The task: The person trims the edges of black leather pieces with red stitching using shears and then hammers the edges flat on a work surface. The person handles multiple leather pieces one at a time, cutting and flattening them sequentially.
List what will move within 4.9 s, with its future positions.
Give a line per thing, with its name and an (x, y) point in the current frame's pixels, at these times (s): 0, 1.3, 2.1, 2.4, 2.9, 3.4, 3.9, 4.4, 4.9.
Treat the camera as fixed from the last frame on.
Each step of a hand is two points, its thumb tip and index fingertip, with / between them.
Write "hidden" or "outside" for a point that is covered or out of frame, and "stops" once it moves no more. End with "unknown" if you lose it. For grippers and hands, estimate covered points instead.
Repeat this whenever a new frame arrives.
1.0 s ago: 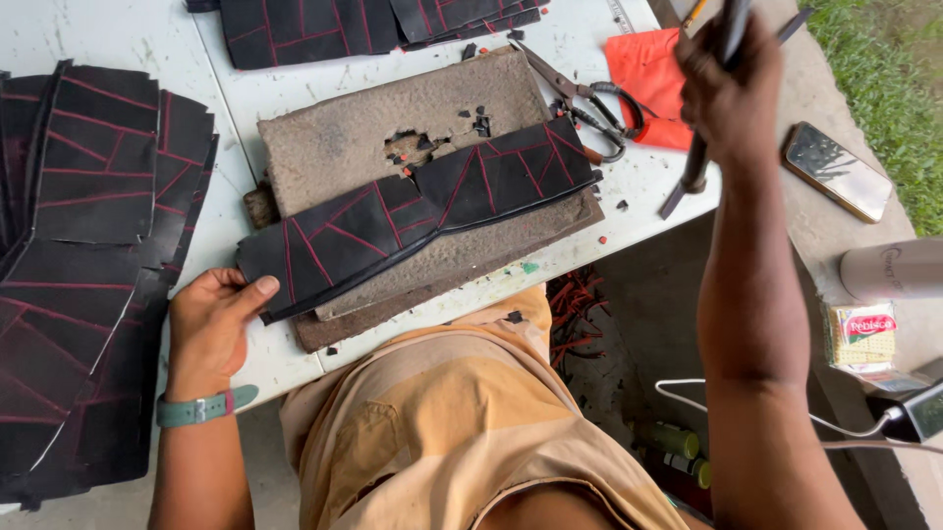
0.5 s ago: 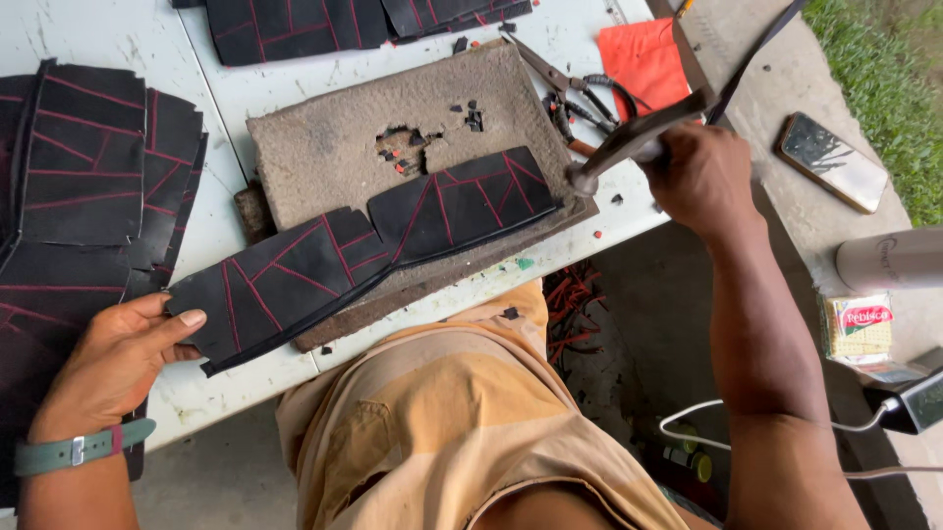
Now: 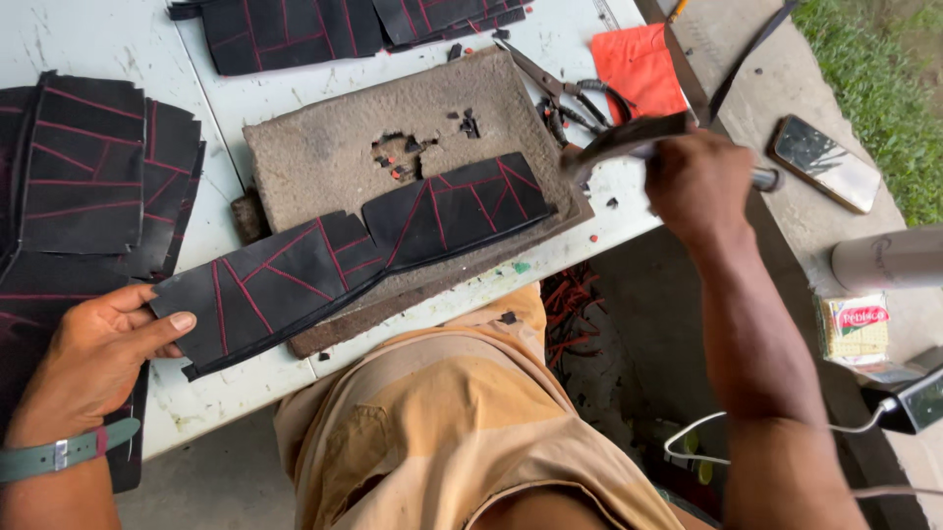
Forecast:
black leather piece with red stitching: (358, 250) (425, 211) (469, 191) (482, 189) (488, 184) (490, 172) (490, 175) (502, 185) (506, 196)
metal hammer: (648, 147) (608, 165) (599, 163) (592, 171) (581, 152) (594, 100) (583, 108) (550, 135) (521, 156)
left hand: (187, 317)/(191, 296) (269, 282)/(268, 265) (321, 255)/(314, 243) (338, 245)/(328, 231) (347, 241)/(342, 234) (351, 241)/(348, 231) (355, 239)/(348, 229) (353, 232)/(346, 224) (359, 233)/(341, 218)
right hand: (644, 152)/(648, 159) (629, 145)/(622, 146) (624, 147)/(631, 155) (617, 144)/(609, 140) (610, 149)/(612, 151) (584, 135)/(592, 138) (567, 141)/(572, 144) (555, 158)/(561, 165) (529, 159)/(515, 152)

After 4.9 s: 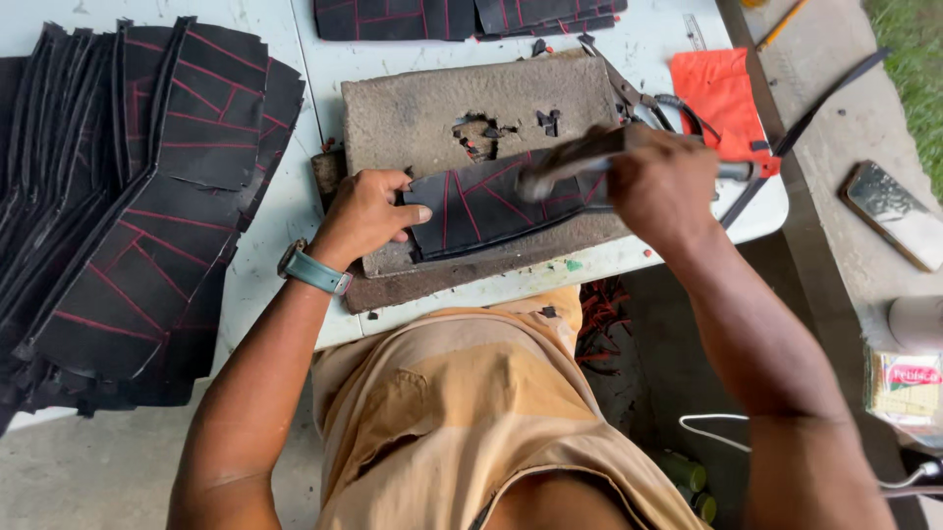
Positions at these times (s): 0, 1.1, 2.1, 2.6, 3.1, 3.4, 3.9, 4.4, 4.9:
black leather piece with red stitching: (563, 199) (554, 191) (566, 151) (556, 172) (515, 191) (512, 181) (429, 212) (423, 213) (416, 204)
metal hammer: (604, 158) (554, 151) (496, 210) (554, 121) (682, 99) (673, 106) (673, 106) (668, 96) (691, 91)
small metal chisel: hidden hidden hidden hidden (297, 146) (323, 148) (343, 103) (556, 160) (591, 158)
left hand: (424, 206)/(409, 189) (429, 204)/(410, 188) (431, 203)/(412, 192) (414, 205)/(400, 195) (303, 168)/(314, 160) (319, 166)/(314, 137) (358, 128)/(356, 116) (559, 180)/(547, 158) (602, 180)/(591, 175)
right hand: (603, 164)/(592, 155) (552, 177)/(558, 183) (517, 185)/(506, 174) (562, 149)/(569, 128) (670, 111)/(672, 72) (576, 157)/(587, 105) (510, 169)/(522, 135) (663, 137)/(682, 100) (695, 113)/(702, 95)

